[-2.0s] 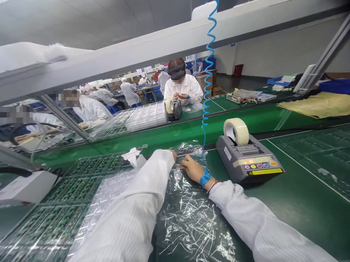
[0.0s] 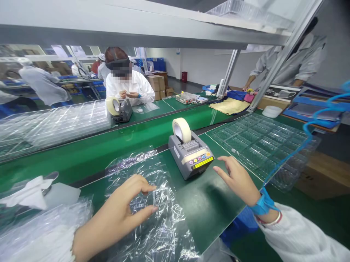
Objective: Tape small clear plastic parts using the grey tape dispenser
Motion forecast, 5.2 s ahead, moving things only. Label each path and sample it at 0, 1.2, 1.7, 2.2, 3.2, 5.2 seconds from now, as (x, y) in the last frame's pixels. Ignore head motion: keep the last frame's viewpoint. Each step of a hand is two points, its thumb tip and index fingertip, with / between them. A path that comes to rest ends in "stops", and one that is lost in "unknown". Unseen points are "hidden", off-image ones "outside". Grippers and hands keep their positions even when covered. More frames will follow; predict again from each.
small clear plastic part: (159, 198) (160, 202) (161, 203) (161, 203) (162, 205) hidden
piece of clear tape: hidden hidden hidden (204, 167) (202, 176) (204, 177)
left hand: (150, 202)/(152, 191) (152, 206)/(153, 195) (155, 207)/(155, 198) stops
right hand: (214, 167)/(214, 160) (218, 166)/(210, 152) (220, 170)/(210, 155) (205, 165)/(207, 171) (208, 174)/(212, 177) (207, 175)/(211, 180)

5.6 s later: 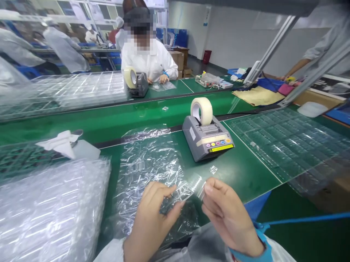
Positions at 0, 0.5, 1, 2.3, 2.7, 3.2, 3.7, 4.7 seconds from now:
small clear plastic part: (183, 192) (180, 190) (179, 189) (179, 201) (183, 205) (182, 207) (182, 202) (182, 199)
piece of clear tape: (199, 186) (185, 192) (183, 193) (181, 201) hidden hidden hidden hidden
left hand: (178, 199)/(176, 191) (174, 196)/(174, 189) (173, 196)/(173, 190) (175, 206)/(174, 199) (177, 210)/(179, 203) (177, 213)/(177, 202) (180, 213)/(178, 192) (181, 217)/(185, 201)
right hand: (205, 183)/(213, 198) (190, 188)/(196, 202) (188, 188)/(194, 202) (189, 204)/(181, 192) (188, 210)/(181, 196) (186, 212)/(182, 198) (188, 205)/(182, 194) (188, 204)/(183, 192)

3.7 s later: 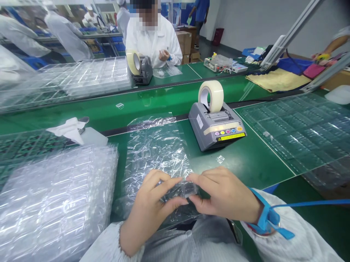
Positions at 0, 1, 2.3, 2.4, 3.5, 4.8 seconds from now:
small clear plastic part: (188, 188) (187, 186) (187, 189) (186, 189) (195, 175) (134, 124)
left hand: (185, 199)/(184, 180) (186, 203)/(191, 188) (182, 195)/(183, 181) (182, 192)/(182, 182) (195, 184)/(192, 165) (135, 120)/(133, 120)
right hand: (194, 192)/(188, 181) (194, 191)/(189, 179) (192, 196)/(186, 184) (191, 196)/(185, 185) (199, 185)/(188, 163) (160, 161)/(157, 157)

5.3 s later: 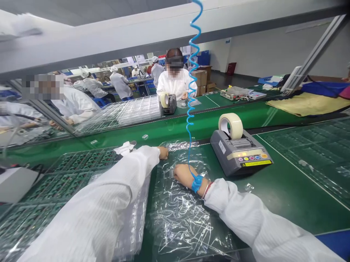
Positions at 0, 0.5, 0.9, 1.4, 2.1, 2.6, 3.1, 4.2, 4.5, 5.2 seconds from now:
small clear plastic part: hidden (171, 174) (207, 173) (212, 212) (213, 210) (211, 208) (208, 206) (211, 197) (211, 198) (214, 200)
piece of clear tape: hidden hidden hidden hidden hidden hidden (248, 171) (215, 196) (214, 198) (214, 200)

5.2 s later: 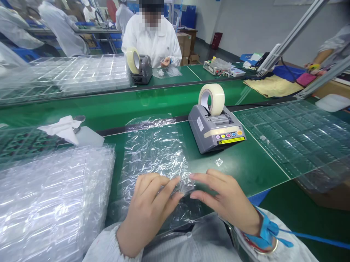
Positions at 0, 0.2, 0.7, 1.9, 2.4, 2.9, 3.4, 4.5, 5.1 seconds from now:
small clear plastic part: (186, 184) (187, 185) (189, 158) hidden hidden hidden hidden hidden hidden
small clear plastic part: hidden hidden hidden (138, 157) (147, 154) (162, 150) (255, 141) (205, 165) (200, 169)
left hand: (177, 191)/(180, 179) (178, 192)/(181, 181) (188, 161)/(184, 156) unknown
right hand: (194, 195)/(190, 179) (191, 191)/(189, 178) (194, 164)/(191, 151) (147, 161)/(145, 160) (140, 157)/(139, 160) (166, 157)/(166, 161) (261, 150)/(248, 157) (244, 145)/(237, 138) (230, 147)/(227, 151)

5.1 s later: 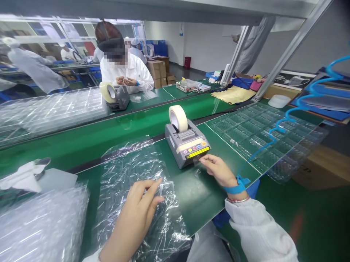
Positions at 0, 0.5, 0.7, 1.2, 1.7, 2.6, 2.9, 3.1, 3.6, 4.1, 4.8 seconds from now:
small clear plastic part: (167, 191) (168, 186) (168, 187) (167, 186) (169, 188) (164, 137) (124, 121) (106, 137) (88, 145) (46, 163) hidden
piece of clear tape: (197, 160) (187, 180) (174, 186) (172, 185) (172, 188) hidden hidden hidden hidden hidden hidden
left hand: (158, 196)/(162, 179) (160, 191)/(165, 176) (160, 193)/(164, 178) (161, 193)/(164, 179) (161, 194)/(167, 181) (162, 140)/(164, 133) (128, 125)/(124, 123) (111, 139)/(107, 138) (113, 139)/(112, 136) outside outside
right hand: (201, 159)/(201, 162) (191, 178)/(192, 184) (178, 184)/(179, 191) (176, 185)/(179, 193) (179, 197)/(176, 183) (168, 143)/(167, 133) (173, 151)/(169, 140) (167, 177)/(161, 171) (157, 195)/(153, 170) (115, 220)/(114, 196) outside

